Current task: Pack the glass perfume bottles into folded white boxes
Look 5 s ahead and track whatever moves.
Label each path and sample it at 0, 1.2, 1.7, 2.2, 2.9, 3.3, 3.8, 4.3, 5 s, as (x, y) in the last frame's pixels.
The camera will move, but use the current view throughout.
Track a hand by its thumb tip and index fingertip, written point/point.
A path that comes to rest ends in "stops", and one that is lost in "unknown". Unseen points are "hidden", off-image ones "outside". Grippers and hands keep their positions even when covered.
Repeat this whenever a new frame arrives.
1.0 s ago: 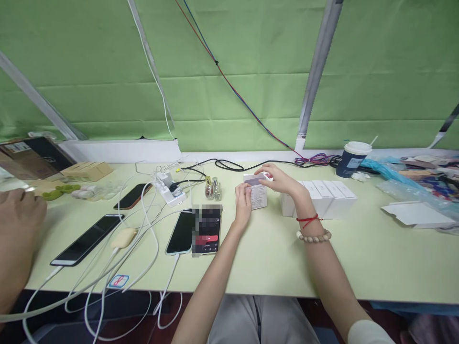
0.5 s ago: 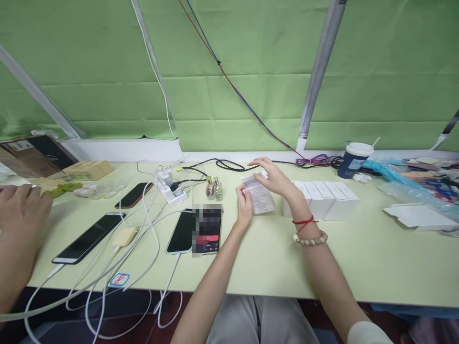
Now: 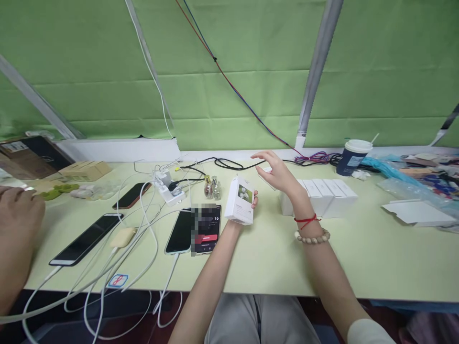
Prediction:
white printed perfume box: (241, 201) hidden (266, 204) (268, 204) (272, 205) (272, 204) (278, 213) (260, 203) (253, 198)
clear glass perfume bottle: (216, 187) (216, 187) (216, 191) (224, 195) (234, 198) (235, 197) (233, 198) (226, 189) (247, 179)
right hand: (259, 167)/(251, 159) (213, 190)/(208, 176) (215, 192)/(210, 180) (220, 186)/(218, 185) (228, 186)/(236, 185) (228, 198)/(229, 188) (232, 201)/(227, 192) (228, 191)/(222, 183) (250, 181)/(242, 173)

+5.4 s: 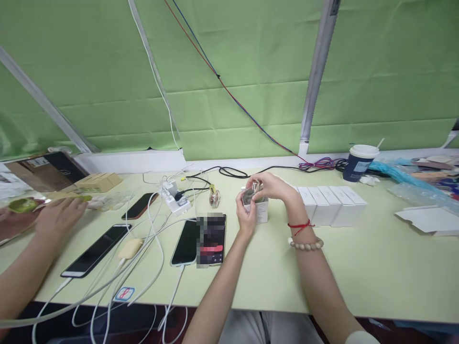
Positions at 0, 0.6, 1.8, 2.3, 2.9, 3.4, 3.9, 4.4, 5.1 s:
right hand: (255, 198)/(249, 189) (257, 200)/(253, 194) (256, 211)/(251, 204) unknown

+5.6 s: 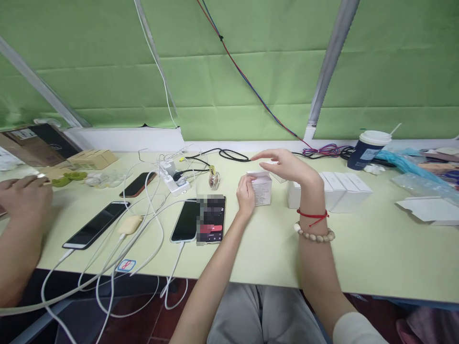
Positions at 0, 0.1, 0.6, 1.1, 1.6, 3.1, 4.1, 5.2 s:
left hand: (249, 179)/(256, 181) (247, 178)/(255, 180) (250, 182)/(248, 180) (249, 181)/(246, 181) (252, 179)/(251, 180) (250, 180)/(251, 180) (245, 180)/(247, 176) (245, 176)/(246, 175)
right hand: (263, 165)/(250, 162) (267, 164)/(255, 163) (266, 184)/(259, 181) (263, 182)/(256, 180) (261, 177)/(254, 175) (260, 184)/(254, 180) (249, 176)/(246, 175) (252, 176)/(248, 175)

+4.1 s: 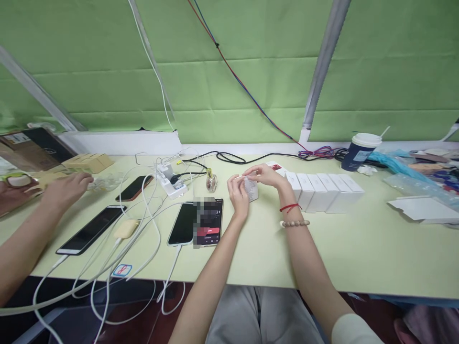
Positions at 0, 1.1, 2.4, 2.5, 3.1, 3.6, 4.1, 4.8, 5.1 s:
white printed perfume box: (251, 189) (251, 190) (244, 182) (243, 180) (247, 192) (257, 198) stops
left hand: (242, 182)/(243, 179) (242, 179)/(242, 178) (243, 181)/(243, 179) (243, 182)/(240, 177) (244, 187)/(243, 185) (251, 185)/(250, 186) (252, 183)/(252, 184) (259, 191)/(252, 187) (260, 192)/(255, 191)
right hand: (246, 179)/(243, 178) (248, 179)/(244, 178) (254, 173)/(249, 171) (253, 173)/(248, 172) (258, 182)/(253, 183) (264, 184)/(259, 189) (262, 183)/(261, 182) (266, 181)/(260, 183) (267, 180)/(260, 183)

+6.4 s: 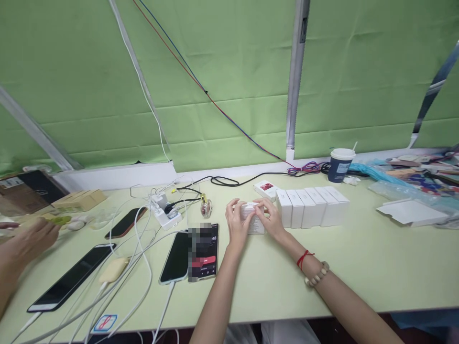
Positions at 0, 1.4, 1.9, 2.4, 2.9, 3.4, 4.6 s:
white printed perfume box: (253, 218) hidden hidden (292, 204) stops
right hand: (256, 208)/(255, 211) (243, 219)/(246, 225) (245, 218)/(247, 224) (258, 212)/(257, 214) (312, 225)/(306, 220) (346, 222)/(348, 228) (380, 215)/(388, 215)

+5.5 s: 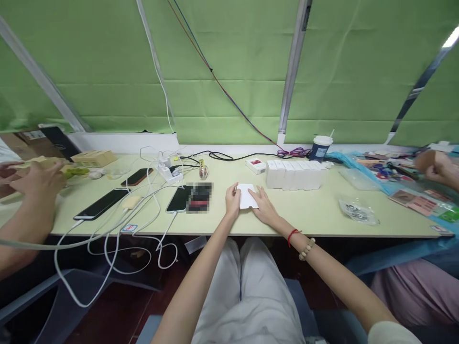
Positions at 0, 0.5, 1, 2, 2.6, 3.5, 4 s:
plain white flapped carton: (247, 196) (250, 197) (243, 201) (247, 203) (250, 187) (242, 191) (244, 201)
small clear plastic bag: (357, 211) (357, 211) (357, 211) hidden (429, 227) stops
left hand: (239, 191)/(239, 184) (240, 190)/(238, 186) (237, 198)/(240, 198) (239, 199)/(241, 199) (248, 204)/(248, 192) (240, 191)/(243, 187) (236, 191)/(242, 195)
right hand: (253, 206)/(249, 191) (255, 204)/(252, 187) (272, 211)/(272, 205) unknown

